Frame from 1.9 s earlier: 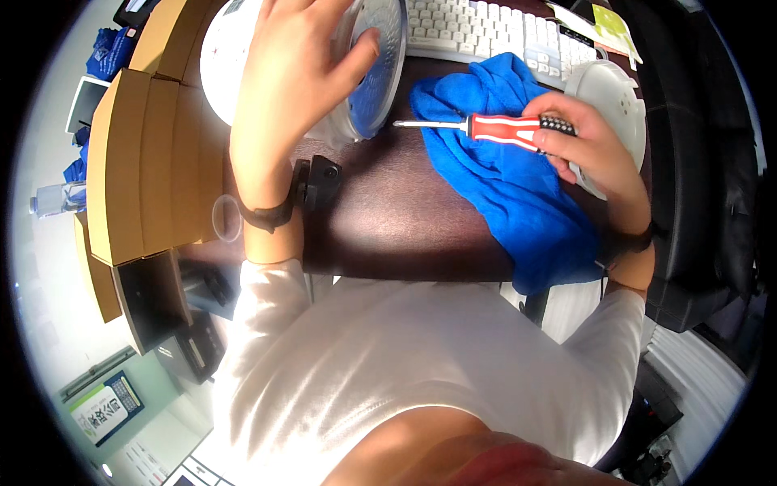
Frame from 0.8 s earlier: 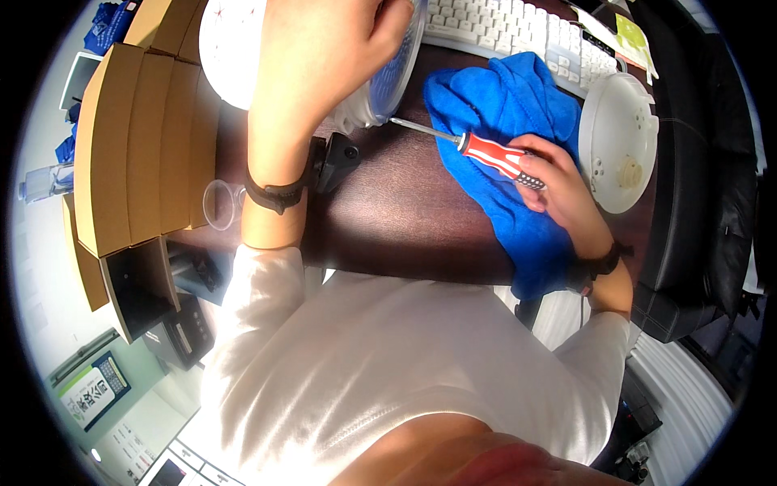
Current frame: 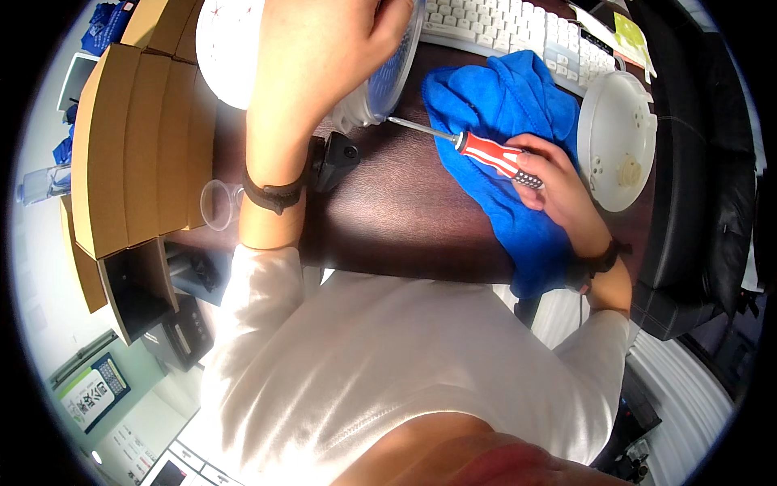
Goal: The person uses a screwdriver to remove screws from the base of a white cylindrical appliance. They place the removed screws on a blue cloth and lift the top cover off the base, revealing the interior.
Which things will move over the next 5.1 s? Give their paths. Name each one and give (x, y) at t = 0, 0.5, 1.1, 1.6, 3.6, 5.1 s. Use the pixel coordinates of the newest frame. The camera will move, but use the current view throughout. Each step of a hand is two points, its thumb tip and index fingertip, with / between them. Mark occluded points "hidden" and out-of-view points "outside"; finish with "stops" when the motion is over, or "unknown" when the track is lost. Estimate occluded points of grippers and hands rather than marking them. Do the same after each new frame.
right hand: (517, 152)/(500, 151) (526, 147)/(500, 162) (541, 130)/(511, 152) (534, 148)/(531, 121) (541, 148)/(529, 118) (542, 146)/(539, 115)

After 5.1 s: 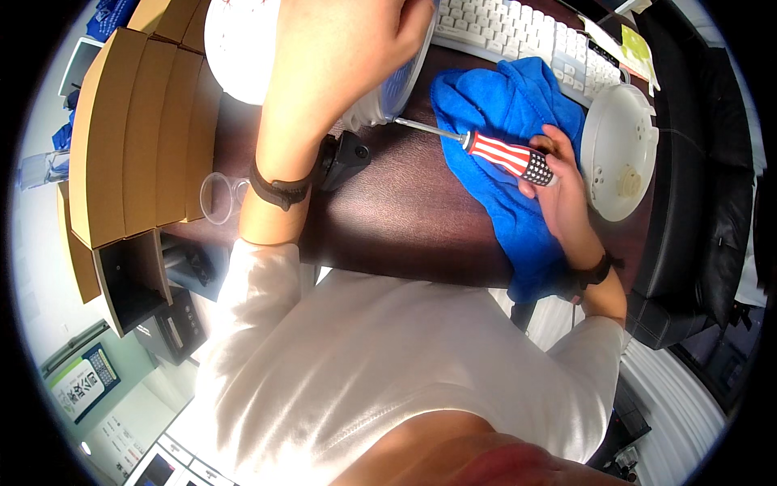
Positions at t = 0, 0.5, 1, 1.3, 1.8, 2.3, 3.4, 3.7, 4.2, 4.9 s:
screwdriver with stars-and-stripes handle: (482, 146) (484, 138) (483, 141) (481, 144) (484, 142) (481, 150) (498, 149) (533, 142) (548, 151) (547, 159)
white cylindrical appliance body: (296, 44) (296, 45) (296, 45) (295, 45) (296, 45) hidden (295, 45) (297, 45) (300, 32) (314, 23)
right hand: (545, 153)/(543, 123) (547, 148)/(540, 126) (543, 147)/(527, 137) (546, 143)/(521, 141) (545, 142)/(524, 134) (537, 157)/(518, 135) (538, 161)/(525, 153) (575, 158)/(566, 149) (582, 168)/(584, 162) (574, 173)/(580, 166)

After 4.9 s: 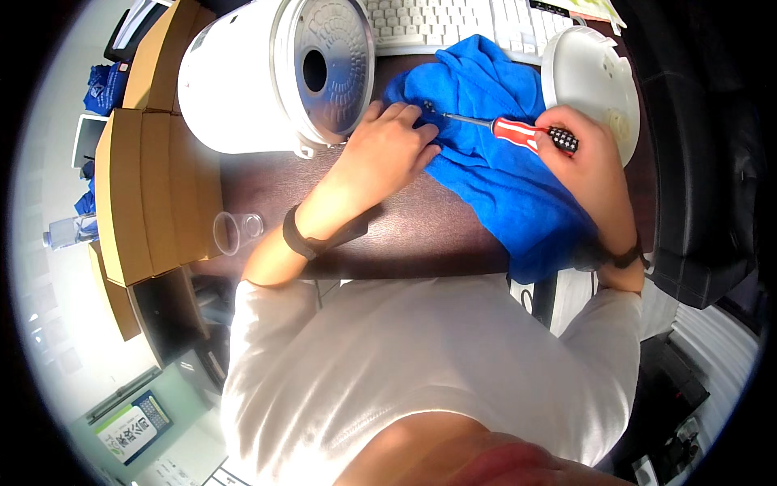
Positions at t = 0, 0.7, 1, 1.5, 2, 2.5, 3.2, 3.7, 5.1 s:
screwdriver with stars-and-stripes handle: (507, 129) (500, 128) (500, 125) (508, 123) (516, 114) (523, 101) (532, 90) (570, 47) (543, 68)
blue cloth: (495, 153) (495, 153) (495, 153) (495, 153) (495, 153) (495, 153) (495, 153) (490, 149) (497, 191)
left hand: (430, 149)/(432, 128) (434, 118)/(429, 103) (437, 119)/(434, 107) (437, 119)/(434, 110) (432, 123)/(431, 109) (422, 120)/(423, 111) (417, 85)/(416, 75) (443, 33)/(436, 26) (425, 99)/(426, 83)
right hand: (539, 135)/(545, 126) (528, 130)/(534, 121) (530, 128)/(536, 118) (541, 125)/(544, 116) (549, 118)/(552, 108) (551, 108)/(558, 99) (560, 97)/(566, 89) (600, 69)/(601, 63) (569, 84)/(573, 76)

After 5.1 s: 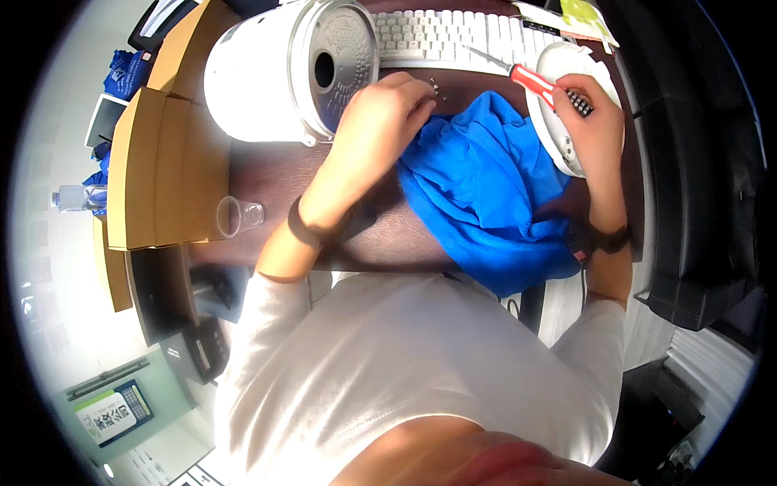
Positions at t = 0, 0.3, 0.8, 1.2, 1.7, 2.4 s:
screwdriver with stars-and-stripes handle: (529, 79) (564, 66) (576, 96) (572, 63) outside (485, 29)
round embossed metal cover with hole: (344, 67) (344, 67) (343, 66) (360, 67) (333, 37) (323, 71)
left hand: (421, 102)/(423, 88) (336, 81)/(310, 70) (317, 54)/(301, 57) (347, 57)/(327, 66) (263, 47)/(231, 50) (240, 103)/(219, 81)
right hand: (554, 92)/(557, 86) (589, 85)/(594, 78) (603, 112)/(605, 106) (599, 76)/(597, 69) outside (499, 26)/(498, 21)

